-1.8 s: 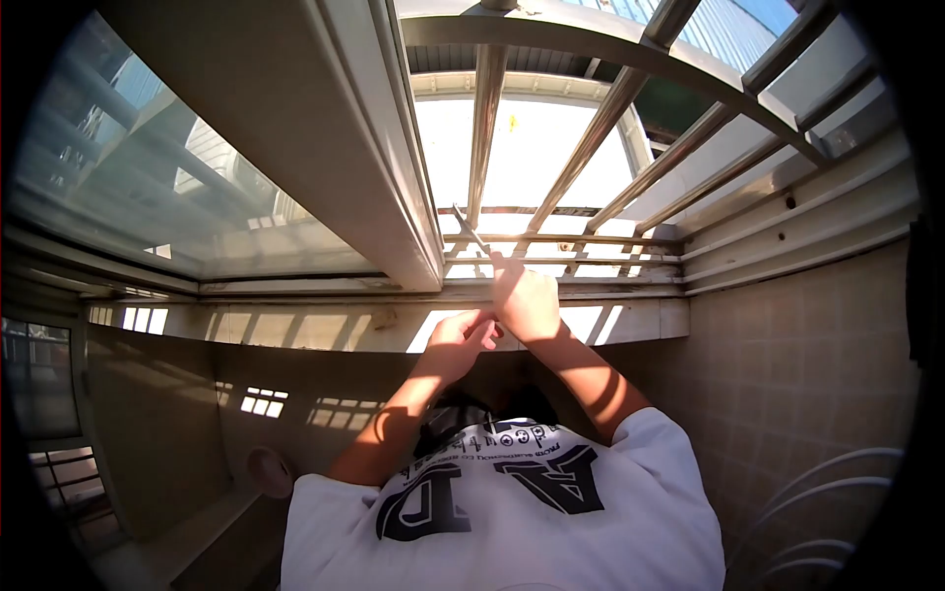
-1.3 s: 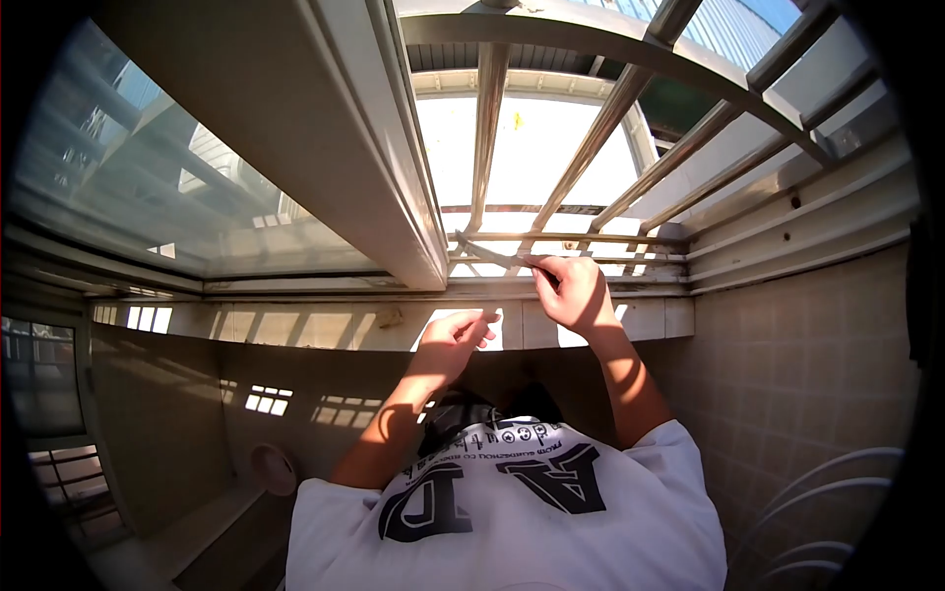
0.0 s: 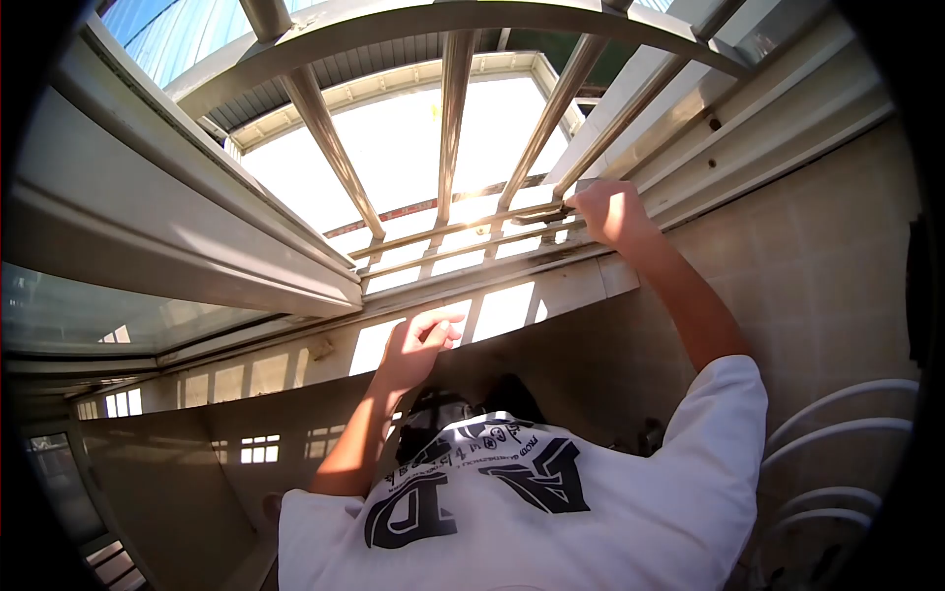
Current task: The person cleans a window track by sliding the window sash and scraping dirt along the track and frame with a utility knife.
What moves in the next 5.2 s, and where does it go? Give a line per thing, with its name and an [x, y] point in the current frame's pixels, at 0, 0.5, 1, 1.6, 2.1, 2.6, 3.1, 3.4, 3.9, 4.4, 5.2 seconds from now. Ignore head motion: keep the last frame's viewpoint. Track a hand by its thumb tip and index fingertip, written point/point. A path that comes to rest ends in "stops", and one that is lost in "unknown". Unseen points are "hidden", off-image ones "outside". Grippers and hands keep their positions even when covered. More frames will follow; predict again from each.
utility knife with dark handle: [552, 207] [597, 200] [557, 194] [368, 251] [523, 228] [465, 232] [598, 216] [552, 260] [473, 265] [443, 272] [586, 229]
left hand: [446, 325]/[459, 320] [450, 325]/[463, 319] [444, 329]/[456, 322] [426, 346]/[438, 337] [426, 349]/[437, 341] [433, 344]/[447, 337] [467, 334]/[479, 329] [501, 326]/[512, 316] [451, 302]/[456, 304] [427, 294]/[423, 285] [559, 245]/[559, 242]
right hand: [590, 206]/[581, 205] [615, 187]/[607, 183] [592, 187]/[581, 185] [400, 247]/[380, 239] [569, 235]/[551, 219] [497, 241]/[475, 228] [636, 232]/[623, 215] [572, 300]/[570, 276] [514, 322]/[510, 300] [596, 259]/[606, 240] [599, 265]/[613, 247]

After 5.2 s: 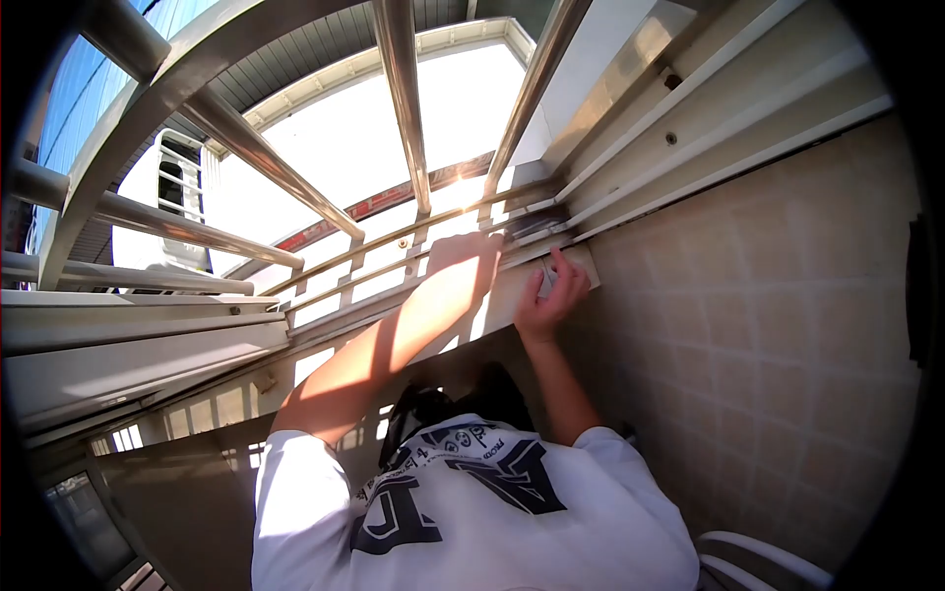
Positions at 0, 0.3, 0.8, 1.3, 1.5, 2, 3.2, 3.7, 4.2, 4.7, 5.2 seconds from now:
utility knife with dark handle: [520, 230] [528, 227] [488, 233] [494, 214] [453, 227] [518, 198] [486, 205] [488, 209] [532, 195] [506, 201] [495, 206]
left hand: [486, 254]/[488, 248] [494, 256]/[504, 235] [465, 249]/[473, 241] [475, 236]/[480, 233] [434, 246]/[434, 240] [506, 217]/[505, 210] [472, 216]/[486, 227] [467, 238]/[468, 228] [507, 235]/[505, 221] [487, 221]/[484, 237] [473, 230]/[480, 223]

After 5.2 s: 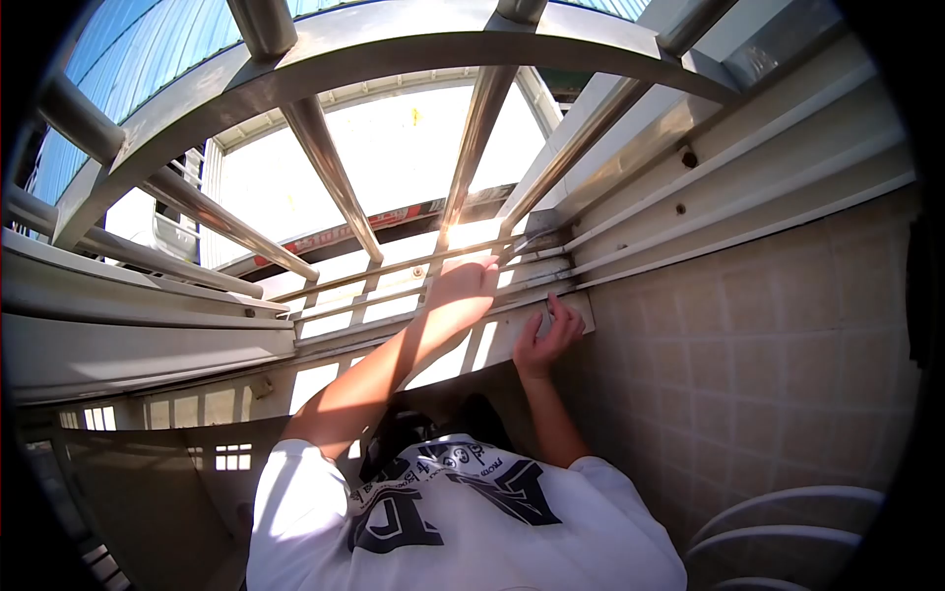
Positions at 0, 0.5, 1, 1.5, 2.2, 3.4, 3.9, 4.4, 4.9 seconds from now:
utility knife with dark handle: [515, 248] [537, 243] [544, 244] [506, 247] [414, 295] [466, 312] [558, 254] [544, 240] [546, 239]
left hand: [493, 268]/[498, 262] [521, 261]/[515, 255] [527, 255]/[514, 271] [485, 262]/[488, 263] [401, 327]/[395, 312] [254, 417]/[239, 397] [345, 396]/[346, 381] [360, 380]/[362, 370] [360, 381]/[362, 373]
right hand: [539, 314]/[552, 296] [538, 313]/[551, 295] [539, 314]/[551, 295] [538, 314]/[551, 295] [479, 324]/[475, 313] [482, 339]/[489, 326] [584, 263]/[585, 265] [571, 231]/[574, 221] [558, 254]/[565, 262]

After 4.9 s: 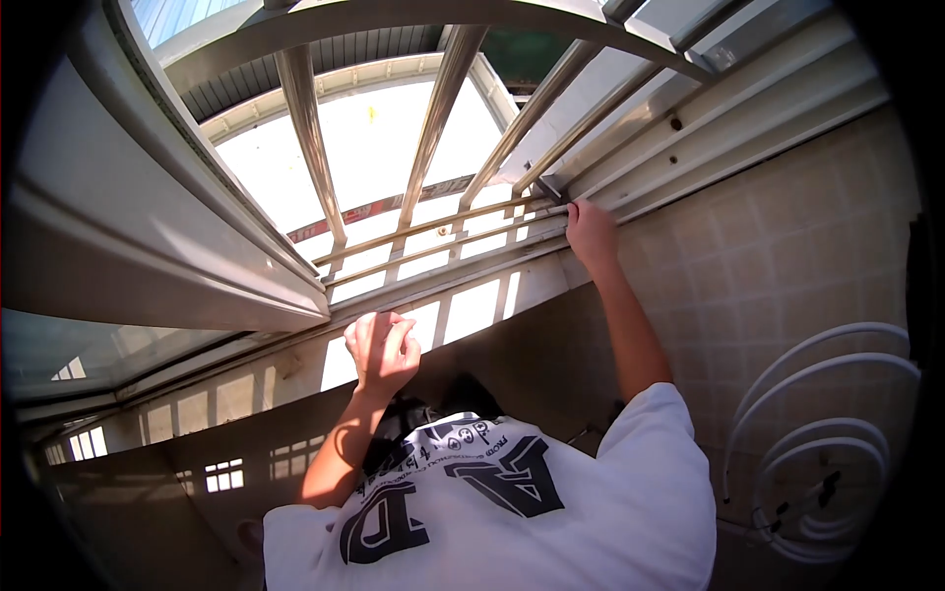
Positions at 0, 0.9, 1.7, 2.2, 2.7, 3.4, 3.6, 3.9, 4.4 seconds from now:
utility knife with dark handle: [557, 195] [555, 217] [543, 218] [513, 193] [531, 205] [392, 257] [367, 261] [564, 209] [511, 211]
right hand: [569, 207]/[573, 214] [576, 226]/[581, 230] [569, 227]/[574, 237] [532, 194]/[540, 202] [545, 222]/[552, 226] [427, 254]/[411, 245] [407, 261]/[384, 251] [588, 219]/[584, 215] [527, 207]/[525, 205]

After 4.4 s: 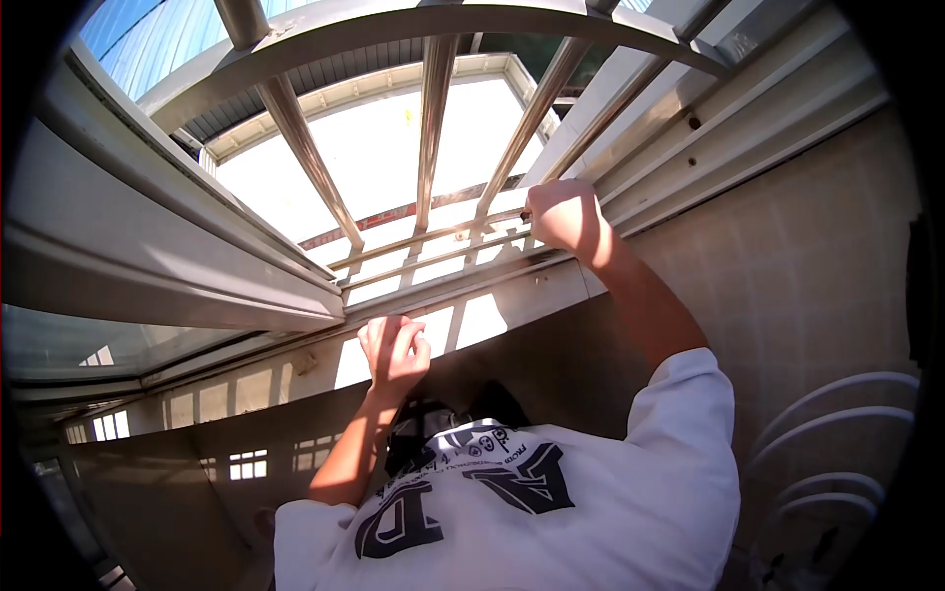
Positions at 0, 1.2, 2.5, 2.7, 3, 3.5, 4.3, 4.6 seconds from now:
utility knife with dark handle: [524, 217] [426, 244] [425, 240] [480, 222] [372, 259] [537, 209] [556, 202] [545, 212]
right hand: [540, 212]/[538, 211] [452, 239]/[443, 237] [452, 239]/[446, 238] [511, 215]/[506, 210] [409, 258]/[382, 245] [572, 213]/[571, 215] [579, 196]/[578, 199] [565, 204]/[559, 205]

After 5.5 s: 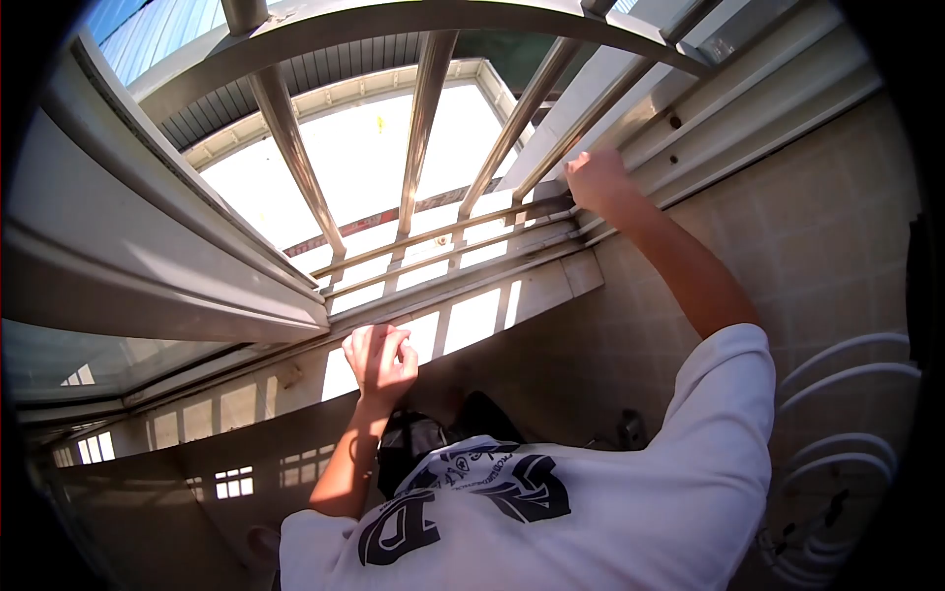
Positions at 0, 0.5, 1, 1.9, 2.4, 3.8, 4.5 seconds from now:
utility knife with dark handle: [560, 197] [544, 206] [565, 200] [565, 197] [564, 198] [559, 203] [528, 208]
right hand: [577, 179]/[576, 177] [562, 189]/[565, 188] [585, 185]/[586, 186] [582, 177]/[583, 178] [578, 182]/[579, 180] [580, 187]/[579, 186] [547, 196]/[544, 193]

